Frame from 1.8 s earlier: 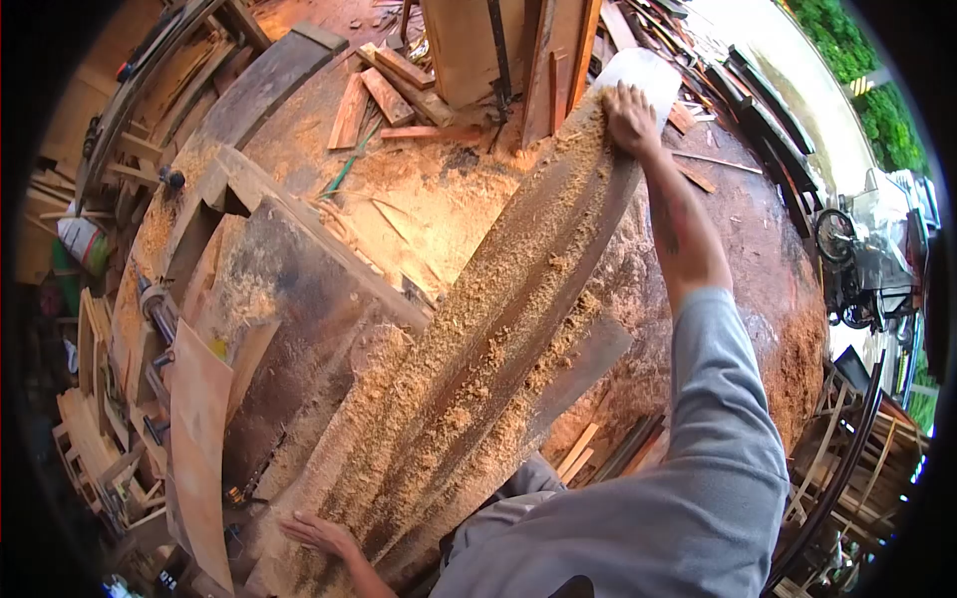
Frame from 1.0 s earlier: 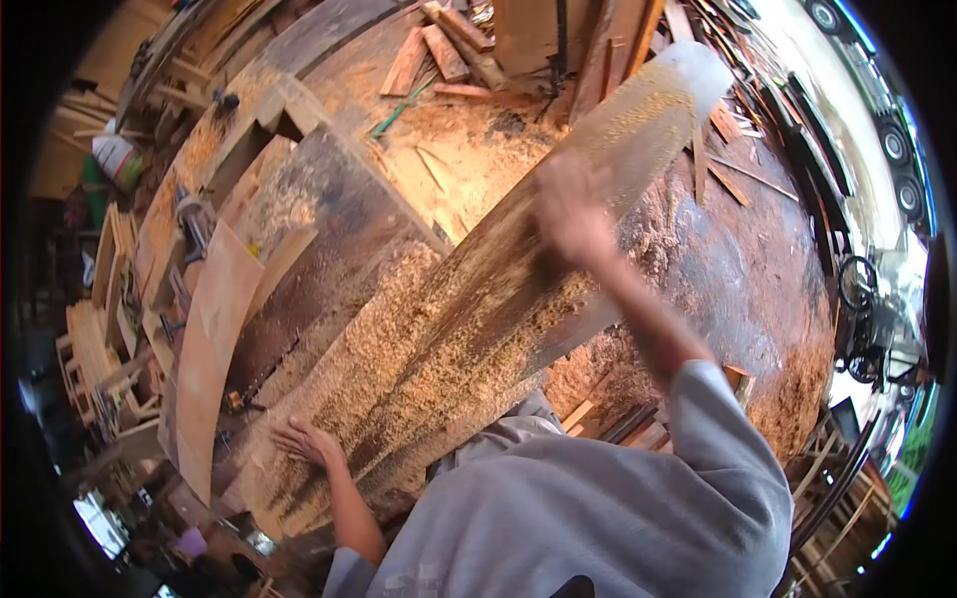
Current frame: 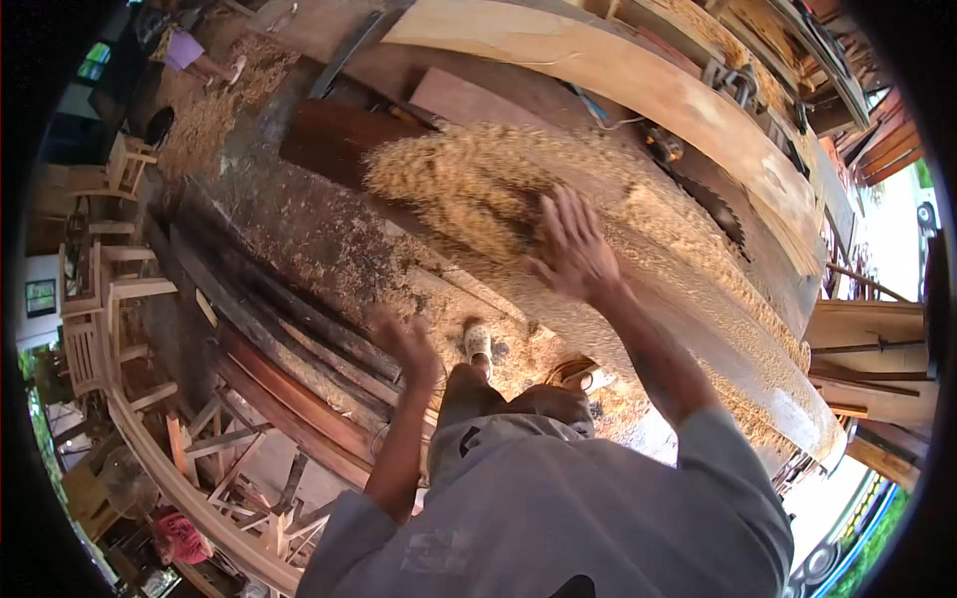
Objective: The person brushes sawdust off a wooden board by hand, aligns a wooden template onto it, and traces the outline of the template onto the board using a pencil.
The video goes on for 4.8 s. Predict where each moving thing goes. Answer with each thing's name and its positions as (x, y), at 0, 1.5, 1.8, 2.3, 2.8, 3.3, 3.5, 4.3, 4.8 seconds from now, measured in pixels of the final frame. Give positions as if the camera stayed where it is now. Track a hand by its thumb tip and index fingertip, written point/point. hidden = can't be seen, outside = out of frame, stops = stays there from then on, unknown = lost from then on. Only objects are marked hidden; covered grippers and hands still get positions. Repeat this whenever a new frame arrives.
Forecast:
left hand: (416, 319)/(382, 305) (432, 185)/(430, 185) (445, 183)/(440, 188) (436, 177)/(413, 174) (756, 327)/(756, 291) (750, 314)/(746, 281) (745, 310)/(743, 279) (741, 329)/(730, 287) (471, 396)/(443, 384)
right hand: (525, 257)/(549, 195) (769, 358)/(780, 352) (814, 420)/(819, 425) (748, 331)/(765, 314) (799, 363)/(808, 354) (826, 437)/(830, 433) (839, 461)/(840, 470) (730, 373)/(752, 337) (788, 389)/(804, 383)

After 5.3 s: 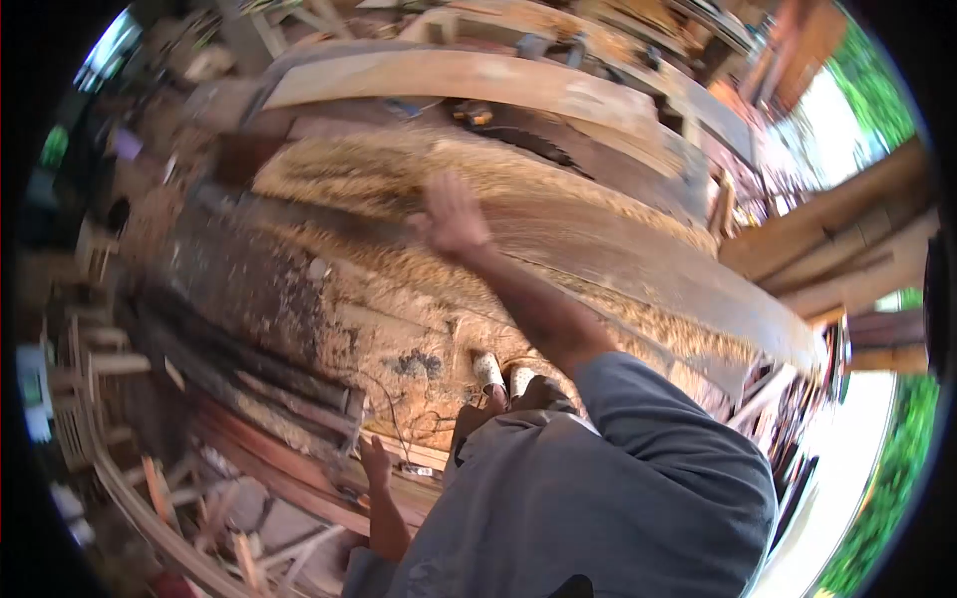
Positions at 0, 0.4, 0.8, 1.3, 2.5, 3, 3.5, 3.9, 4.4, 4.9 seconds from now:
handful of sawdust: hidden hidden hidden hidden (326, 306) (563, 212) (637, 216) hidden hidden hidden
left hand: (375, 434)/(357, 427) (390, 483)/(394, 494) (308, 349)/(308, 348) (407, 309)/(396, 304) (318, 288)/(325, 291) (550, 215)/(552, 192) (402, 164)/(384, 147) (387, 169)/(373, 149) (500, 196)/(485, 166) (747, 316)/(755, 291)
right hand: (412, 216)/(432, 175) (441, 203)/(473, 169) (318, 287)/(305, 248) (462, 287)/(465, 275) (332, 297)/(338, 292) (562, 235)/(572, 210) (590, 230)/(611, 210) (607, 247)/(616, 222) (686, 309)/(703, 298) (766, 413)/(775, 421)

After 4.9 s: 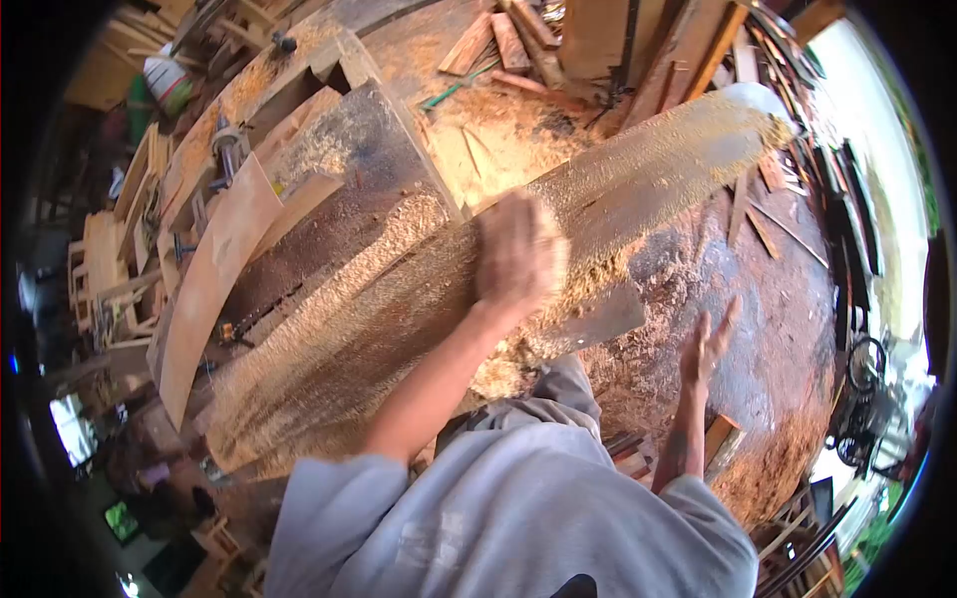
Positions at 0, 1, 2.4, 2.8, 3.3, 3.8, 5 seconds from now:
left hand: (554, 241)/(532, 197) (265, 446)/(248, 445) (275, 505)/(287, 500) (212, 466)/(205, 463) (231, 413)/(219, 410) (223, 415)/(212, 419) (241, 402)/(227, 407)
right hand: (707, 312)/(739, 296) (491, 247)/(501, 190) (219, 466)/(202, 439) (273, 404)/(259, 384) (248, 422)/(235, 400) (615, 192)/(640, 173) (704, 135)/(734, 134)

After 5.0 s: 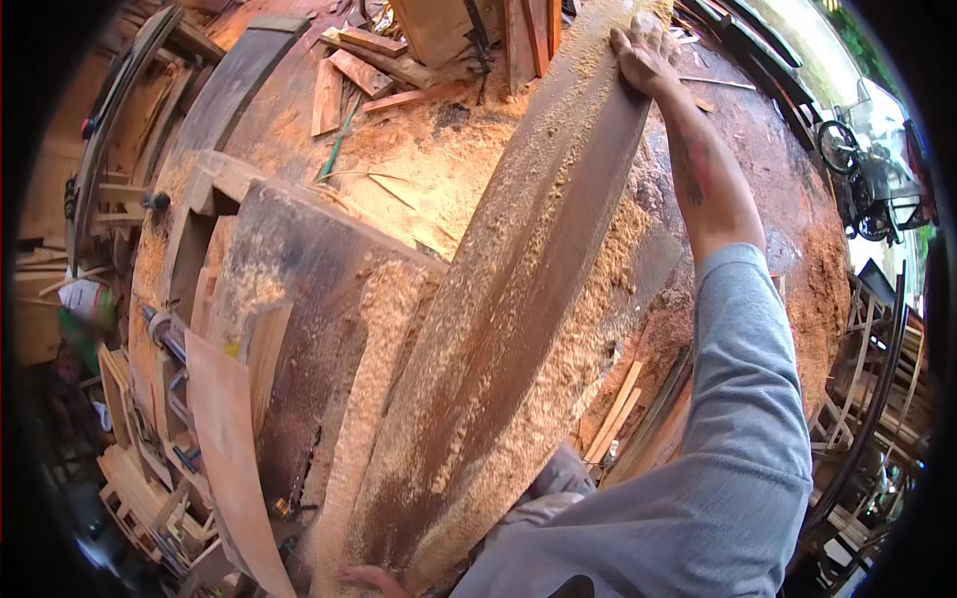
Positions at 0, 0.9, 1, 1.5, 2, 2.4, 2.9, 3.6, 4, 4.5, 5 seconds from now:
long dark wooden board: (501, 277) (501, 277) (501, 277) (501, 277) (501, 277) (501, 277) (501, 277) (501, 277) (423, 336) (449, 404) (456, 405)
left hand: (340, 558)/(330, 569) (342, 558)/(331, 568) (340, 567)/(334, 575) (342, 561)/(336, 573) (352, 527)/(336, 544) (349, 539)/(344, 559) (349, 534)/(343, 551) (348, 529)/(339, 545) (380, 531)/(338, 533) outside outside
right hand: (613, 32)/(636, 16) (383, 516)/(351, 473) (391, 435)/(375, 384) (351, 504)/(357, 449) (460, 103)/(489, 53) outside (485, 210)/(485, 148) (690, 18)/outside (464, 310)/(406, 262) (600, 377)/(607, 372) (619, 330)/(631, 324)

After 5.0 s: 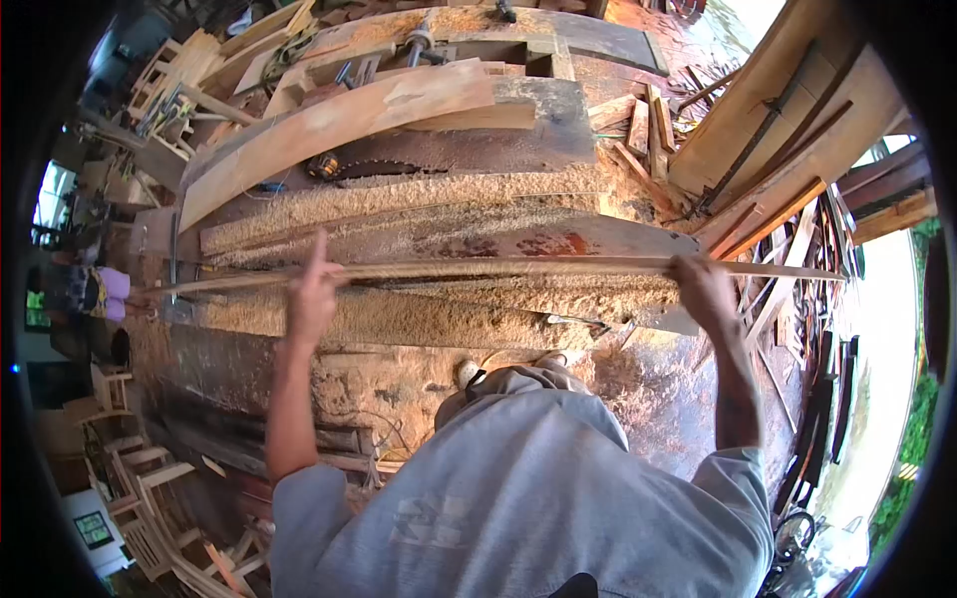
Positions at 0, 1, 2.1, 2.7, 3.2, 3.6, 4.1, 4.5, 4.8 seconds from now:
long dark wooden board: (501, 271) (502, 297) (486, 289) (413, 272) stops
thin reddish wooden template with a rounded hook end: (396, 193) (396, 193) (396, 193) (396, 193) (396, 193) (396, 193) (383, 198) (386, 225) (388, 191)
left hand: (330, 274)/(322, 232) (349, 328)/(342, 290) (401, 275)/(374, 236) (363, 318)/(356, 322) (368, 354)/(355, 347) (369, 414)/(401, 424) (281, 240)/(276, 211) (279, 228)/(275, 184) (256, 211)/(247, 173)
right hand: (672, 273)/(678, 277) (666, 327)/(662, 322) (655, 276)/(660, 237) (555, 336)/(567, 295) (582, 438)/(581, 418) (481, 394)/(454, 373) (497, 213)/(494, 171) (522, 184)/(516, 176) (595, 190)/(584, 172)

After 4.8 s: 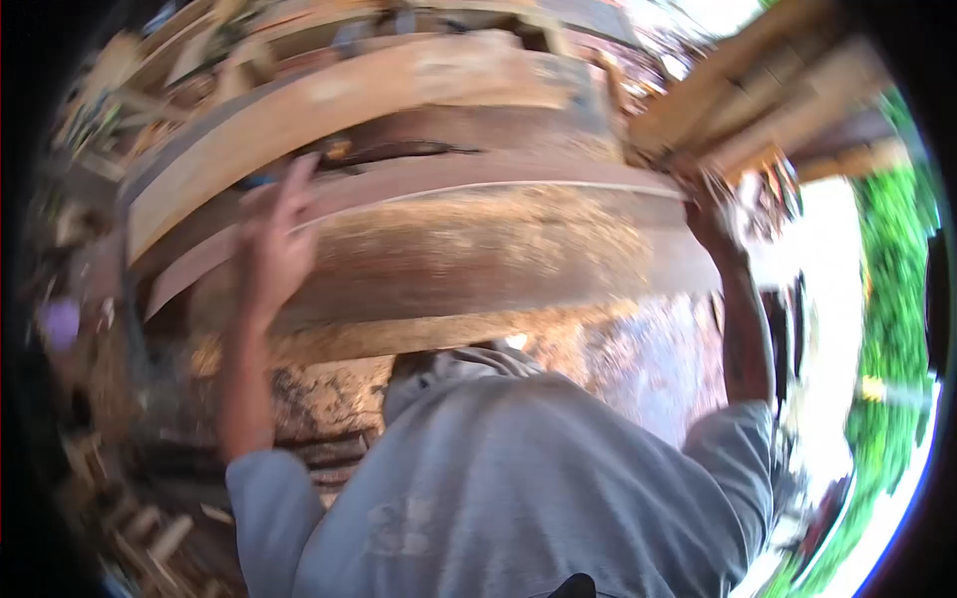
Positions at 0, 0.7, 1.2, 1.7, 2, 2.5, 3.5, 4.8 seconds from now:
thin reddish wooden template with a rounded hook end: (426, 175) (658, 211) (502, 249) (560, 280) (544, 274) (553, 311) (502, 252) (497, 257)
left hand: (314, 215)/(309, 158) (713, 299)/(694, 262) (496, 317)/(475, 272) (449, 295)/(448, 252) (453, 273)/(459, 234) (441, 330)/(453, 297) (429, 262)/(439, 231) (437, 273)/(436, 237)
right hand: (687, 192)/(682, 176) (746, 224)/(766, 206) (624, 283)/(609, 240) (682, 297)/(686, 254) (688, 295)/(694, 261) (687, 309)/(689, 272) (681, 267)/(680, 226) (698, 264)/(695, 228)

